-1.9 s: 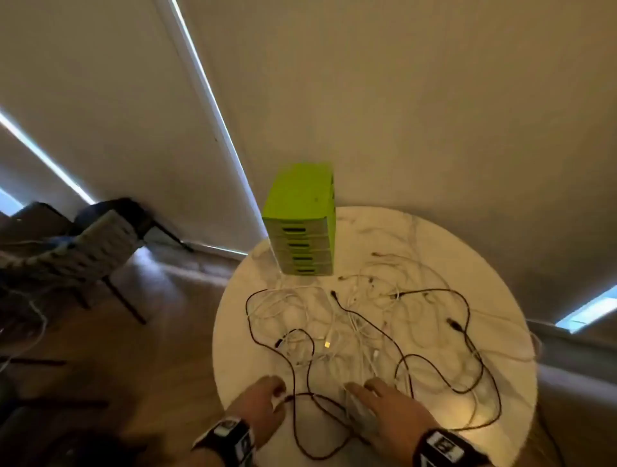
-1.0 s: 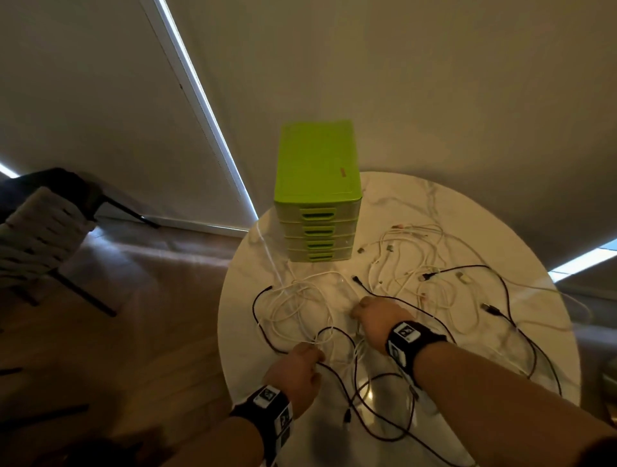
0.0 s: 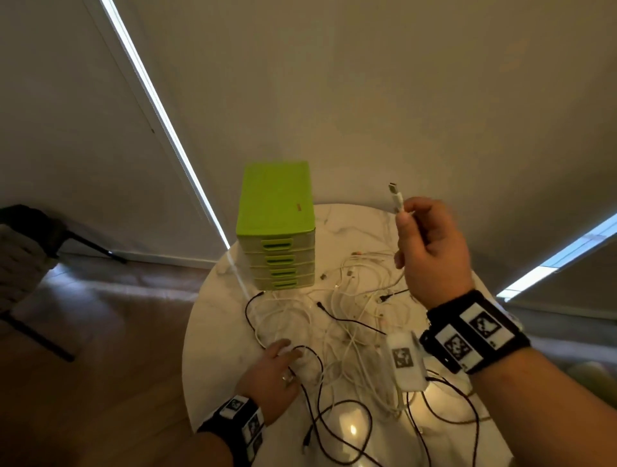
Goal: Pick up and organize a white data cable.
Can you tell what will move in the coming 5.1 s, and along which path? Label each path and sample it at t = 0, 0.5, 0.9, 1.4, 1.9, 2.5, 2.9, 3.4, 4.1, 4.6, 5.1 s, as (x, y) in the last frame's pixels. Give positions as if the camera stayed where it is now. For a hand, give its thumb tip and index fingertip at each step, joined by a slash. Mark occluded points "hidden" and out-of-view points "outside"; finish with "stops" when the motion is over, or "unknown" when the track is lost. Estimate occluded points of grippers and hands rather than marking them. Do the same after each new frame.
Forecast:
white data cable: (398, 217) (407, 358) (400, 342) (410, 260) (369, 270) (396, 187) (425, 281) (424, 379) (438, 353) (432, 377) (420, 396)
black data cable: (472, 406) (472, 406) (472, 406) (472, 406) (472, 406) (472, 406) (472, 406) (472, 406) (472, 406) (472, 406) (473, 344)
left hand: (300, 375)/(303, 349) (400, 306)/(404, 315) (304, 239)/(332, 264) (390, 249)/(383, 253) (338, 220)/(337, 231) (297, 230)/(311, 239) (370, 279)/(371, 290) (401, 299)/(417, 310) (380, 299)/(399, 313) (345, 292)/(362, 313) (353, 307)/(368, 323)
right hand: (400, 216)/(398, 215) (399, 312)/(397, 316) (404, 365)/(407, 381) (404, 257)/(391, 268) (367, 312)/(370, 324) (437, 225)/(423, 226) (498, 304)/(479, 297) (447, 349)/(429, 322) (440, 357)/(441, 378) (472, 407)/(475, 426) (482, 368)/(480, 359)

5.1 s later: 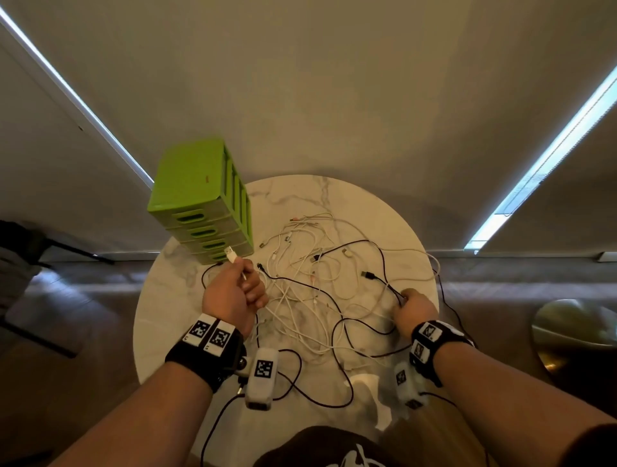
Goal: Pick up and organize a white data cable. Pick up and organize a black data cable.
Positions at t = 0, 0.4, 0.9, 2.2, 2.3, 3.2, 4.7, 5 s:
white data cable: (287, 325) (275, 327) (260, 317) (271, 314) (267, 317) (214, 327) (216, 308) (224, 312)
black data cable: (389, 287) (345, 273) (301, 286) (261, 316) (253, 318) (242, 269) (224, 169) (258, 161)
left hand: (240, 260)/(249, 272) (236, 262)/(247, 274) (232, 272)/(244, 267) (261, 280)/(270, 288) (257, 276)/(269, 280) (178, 235)/(197, 237) (186, 233)/(189, 250) (209, 238)/(208, 254)
right hand: (397, 307)/(399, 300) (347, 282)/(343, 286) (317, 285)/(309, 298) (254, 260)/(252, 262) (252, 256)/(249, 254) (295, 258)/(302, 282) (296, 226)/(286, 233) (314, 173)/(296, 172)

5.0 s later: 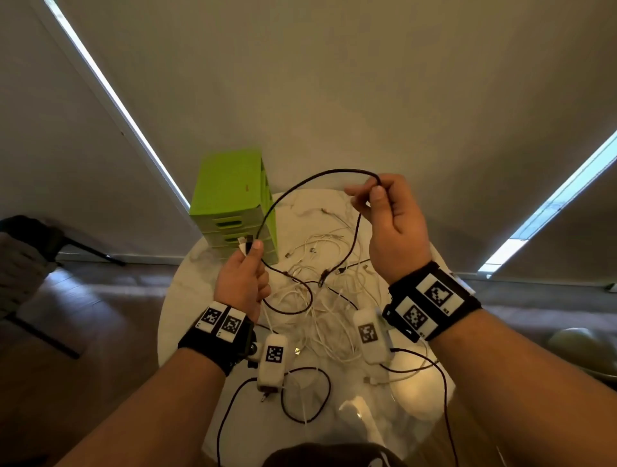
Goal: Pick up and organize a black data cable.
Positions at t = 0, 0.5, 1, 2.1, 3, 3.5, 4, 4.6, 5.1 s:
white data cable: (267, 316) (286, 326) (323, 325) (362, 313) (303, 305) (303, 319) (306, 289) (323, 307) (320, 316)
black data cable: (323, 173) (353, 208) (377, 321) (362, 314) (309, 306) (306, 337) (311, 291) (368, 303) (362, 320)
black data cable: (359, 263) (359, 263) (359, 263) (359, 263) (359, 263) (359, 263) (359, 263) (359, 263) (384, 245)
left hand: (256, 243)/(255, 259) (289, 257)/(290, 265) (318, 254)/(319, 268) (285, 251)/(291, 262) (265, 254)/(277, 258) (300, 270)/(314, 268) (278, 245)/(287, 249) (293, 260)/(300, 263) (290, 272)/(301, 273)
right hand: (377, 188)/(362, 185) (413, 237)/(403, 223) (438, 342)/(434, 339) (397, 344)/(421, 365) (323, 328)/(331, 349) (293, 260)/(289, 255) (324, 336)/(314, 340) (378, 282)/(367, 275) (380, 281)/(380, 278)

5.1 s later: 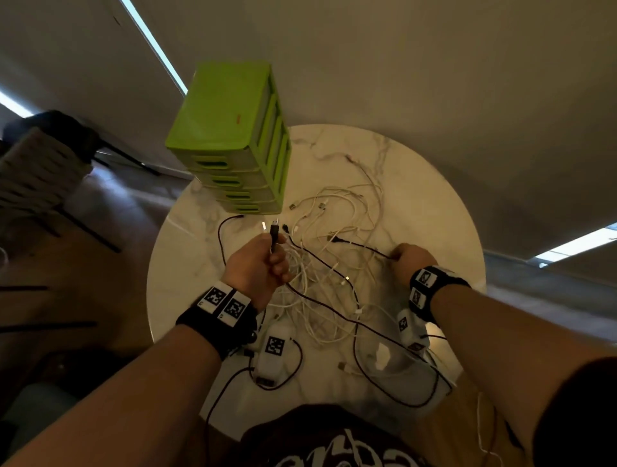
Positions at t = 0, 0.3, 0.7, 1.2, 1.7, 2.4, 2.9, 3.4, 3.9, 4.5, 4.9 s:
white data cable: (294, 299) (277, 303) (242, 311) (220, 310) (208, 328) (202, 291) (211, 297) (231, 309) (284, 252) (321, 228) (360, 327)
black data cable: (342, 316) (320, 321) (272, 335) (244, 331) (210, 340) (203, 295) (211, 296) (230, 312) (287, 256) (321, 228) (373, 336)
black data cable: (376, 251) (349, 235) (284, 238) (209, 289) (186, 347) (182, 304) (191, 302) (215, 318) (275, 261) (312, 235) (368, 345)
left hand: (271, 240)/(283, 244) (257, 245)/(260, 253) (237, 247)/(238, 256) (217, 241)/(217, 251) (230, 263)/(239, 259) (192, 222)/(187, 233) (143, 196)/(140, 216) (219, 246)/(227, 233) (229, 246)/(218, 255) (230, 217)/(221, 236) (347, 321)/(329, 332)
right hand: (391, 261)/(393, 256) (359, 222)/(358, 239) (309, 254)/(298, 258) (240, 299)/(232, 299) (203, 253)/(200, 250) (192, 332)/(221, 313) (245, 341)/(255, 352) (278, 308)/(296, 331) (326, 318)/(338, 341) (420, 307)/(426, 336) (380, 367)/(428, 302)

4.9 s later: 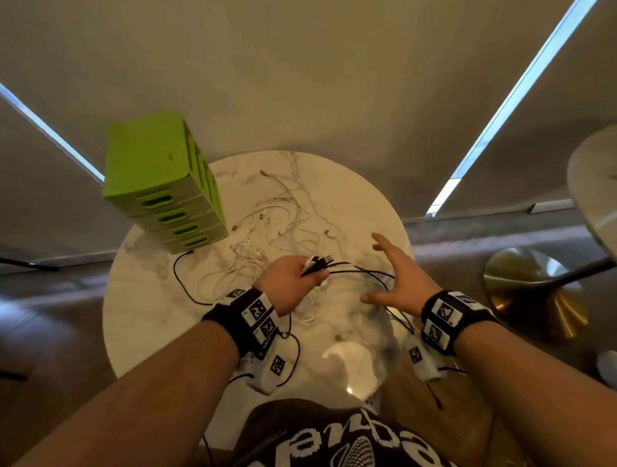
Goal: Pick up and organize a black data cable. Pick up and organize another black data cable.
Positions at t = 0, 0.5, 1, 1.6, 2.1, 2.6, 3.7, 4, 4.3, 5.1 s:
white data cable: (337, 270) (384, 253) (354, 305) (369, 302) (345, 288) (307, 304) (247, 322) (254, 319) (258, 317) (272, 297)
black data cable: (349, 271) (386, 253) (377, 309) (376, 305) (347, 288) (306, 302) (272, 329) (276, 323) (282, 323) (293, 315)
black data cable: (349, 271) (386, 253) (364, 311) (378, 316) (347, 288) (307, 304) (265, 339) (270, 337) (270, 336) (284, 322)
second white data cable: hidden hidden hidden hidden hidden (308, 276) (250, 272) (235, 267) (250, 276) (269, 283)
left hand: (326, 270)/(316, 286) (359, 245)/(350, 259) (339, 245)/(333, 252) (355, 249)/(354, 254) (318, 247)/(321, 248) (215, 273)/(214, 282) (211, 275)/(223, 272) (220, 269)/(240, 267) (227, 268)/(239, 272) (256, 259)/(273, 266)
right hand: (363, 299)/(373, 238) (406, 250)/(417, 283) (408, 276)/(396, 269) (356, 230)/(334, 218) (347, 296)/(363, 306) (351, 320)/(375, 335) (246, 257)/(249, 266) (237, 274)/(247, 285) (243, 280)/(261, 281) (248, 247)/(234, 244)

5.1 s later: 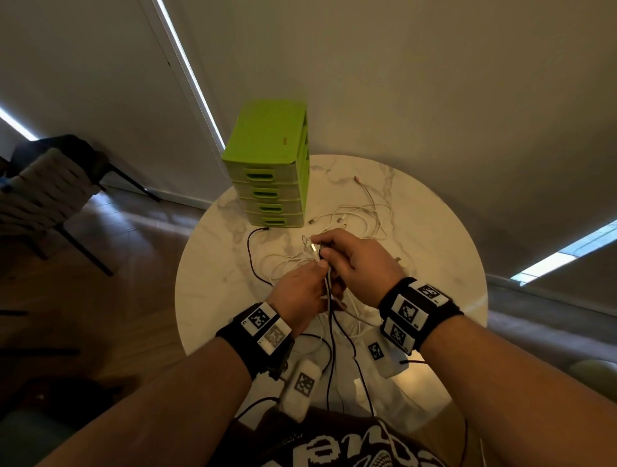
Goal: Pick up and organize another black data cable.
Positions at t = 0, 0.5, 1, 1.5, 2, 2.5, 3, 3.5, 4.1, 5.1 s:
white data cable: (329, 303) (285, 290) (301, 311) (278, 285) (284, 296) (302, 303) (313, 310) (329, 312) (374, 309) (370, 282)
black data cable: (342, 329) (305, 294) (309, 321) (303, 290) (304, 305) (322, 312) (327, 316) (344, 320) (379, 313) (375, 286)
black data cable: (332, 332) (299, 318) (296, 315) (287, 293) (285, 296) (307, 309) (313, 315) (330, 317) (375, 315) (375, 286)
second white data cable: (330, 289) (313, 306) (328, 267) (306, 205) (323, 127) (320, 158) (355, 182) (401, 255) (377, 315) (372, 285)
left hand: (327, 262)/(340, 274) (260, 212)/(257, 225) (333, 240)/(331, 253) (249, 194)/(250, 210) (259, 212)/(265, 228) (302, 225)/(312, 230) (326, 230)/(325, 241) (337, 234)/(346, 234) (357, 221)/(363, 243) (271, 210)/(291, 229)
right hand: (326, 248)/(314, 240) (338, 319)/(338, 326) (342, 231)/(340, 258) (369, 266)/(369, 268) (373, 194)/(360, 198) (335, 221)/(332, 240) (358, 253)/(344, 261) (450, 332)/(445, 332) (361, 355)/(358, 353) (423, 350)/(438, 338)

